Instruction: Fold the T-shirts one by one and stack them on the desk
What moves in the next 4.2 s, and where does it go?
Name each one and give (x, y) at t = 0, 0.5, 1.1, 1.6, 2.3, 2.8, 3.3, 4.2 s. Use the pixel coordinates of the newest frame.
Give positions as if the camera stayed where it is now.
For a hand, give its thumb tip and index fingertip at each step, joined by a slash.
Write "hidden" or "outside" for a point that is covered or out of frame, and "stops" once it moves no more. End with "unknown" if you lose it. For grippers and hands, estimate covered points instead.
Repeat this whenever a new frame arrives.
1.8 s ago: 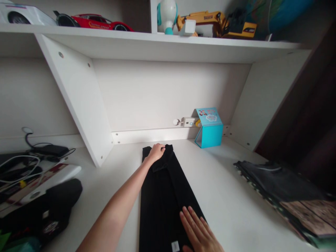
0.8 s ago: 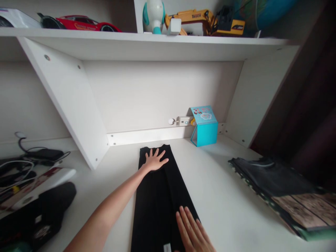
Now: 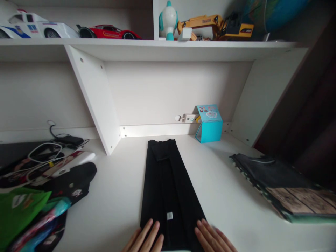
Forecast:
black T-shirt with white lettering: (165, 185) (170, 191) (169, 169) (169, 170) (175, 174) (187, 182) (186, 183) (268, 189)

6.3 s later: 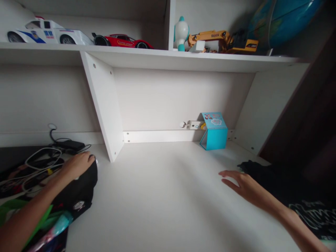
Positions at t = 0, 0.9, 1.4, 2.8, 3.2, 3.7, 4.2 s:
black T-shirt with colorful round print: (71, 196) (113, 199) (193, 173) (174, 199) (180, 123) (192, 200) (187, 193)
green T-shirt: (21, 217) (21, 217) (28, 228) (67, 202) stops
left hand: (94, 152)/(90, 156) (161, 208)/(169, 186) (110, 181)/(116, 170) (132, 142)/(124, 146) (98, 121)/(104, 120) (159, 207)/(168, 204) (162, 152)/(163, 154)
right hand: (224, 180)/(220, 176) (195, 186)/(199, 188) (251, 124)/(256, 125) (232, 166)/(232, 171) (269, 132)/(257, 124) (248, 214)/(237, 200) (204, 153)/(207, 153)

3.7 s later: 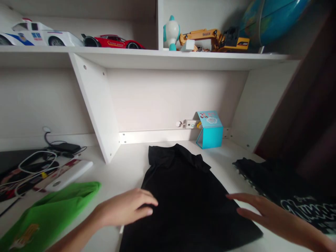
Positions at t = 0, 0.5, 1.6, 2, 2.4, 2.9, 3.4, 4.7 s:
black T-shirt with colorful round print: (184, 200) (182, 193) (173, 189) (168, 182) (166, 179) (170, 185) (172, 189) (174, 192)
left hand: (150, 208)/(160, 205) (156, 153)/(158, 154) (137, 149)/(139, 145) (159, 159)/(156, 153) unknown
right hand: (240, 211)/(229, 198) (199, 152)/(201, 152) (175, 160)/(178, 152) (173, 157)/(176, 153) (167, 150)/(169, 144) (157, 173)/(159, 162) (188, 175)/(192, 165) (191, 182)/(195, 169)

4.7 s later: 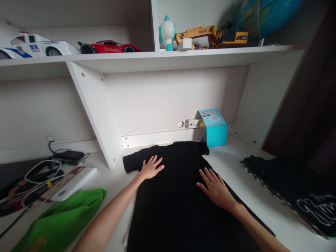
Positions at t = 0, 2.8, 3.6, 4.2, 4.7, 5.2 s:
black T-shirt with colorful round print: (181, 196) (190, 191) (188, 190) (183, 196) (189, 206) (182, 206)
left hand: (164, 166)/(162, 158) (168, 165)/(169, 158) (168, 164)/(169, 158) (164, 164)/(161, 153) (164, 164)/(165, 155) (165, 152)/(165, 150)
right hand: (198, 185)/(201, 171) (200, 212)/(190, 195) (196, 144)/(198, 144) (170, 165)/(169, 156) (227, 210)/(227, 205) (228, 237)/(216, 228)

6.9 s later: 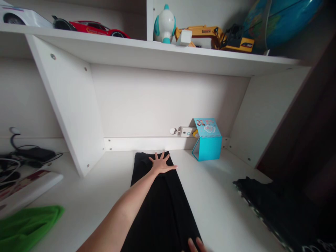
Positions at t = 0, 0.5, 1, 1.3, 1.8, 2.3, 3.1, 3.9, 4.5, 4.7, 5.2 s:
black T-shirt with colorful round print: (160, 203) (159, 202) (158, 218) (158, 226) (163, 236) outside (167, 214) (168, 208) (177, 203) (179, 219) (173, 216)
left hand: (175, 166)/(169, 154) (172, 159)/(168, 151) (176, 164)/(172, 154) (154, 174)/(153, 167) outside outside (145, 179)/(147, 173) (127, 210)/(141, 201) (157, 249)/(164, 227) (145, 201)/(148, 199) (150, 211)/(148, 192)

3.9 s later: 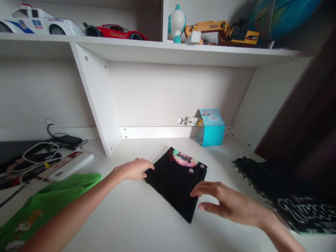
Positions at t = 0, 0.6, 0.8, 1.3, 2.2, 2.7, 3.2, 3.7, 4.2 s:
black T-shirt with colorful round print: (177, 178) (184, 177) (186, 187) (181, 185) (263, 201) (322, 159) (300, 193) (281, 187) (281, 187)
left hand: (150, 173)/(160, 168) (173, 196)/(177, 185) (161, 170)/(162, 170) (165, 177)/(162, 166) (236, 191)/(234, 162) (296, 149)/(297, 131) (284, 201)/(282, 189) (166, 187)/(170, 182) unknown
right hand: (199, 196)/(191, 189) (203, 185)/(200, 187) (201, 211)/(193, 208) (201, 199)/(200, 182) (302, 194)/(283, 176) outside (328, 182)/(317, 174) unknown

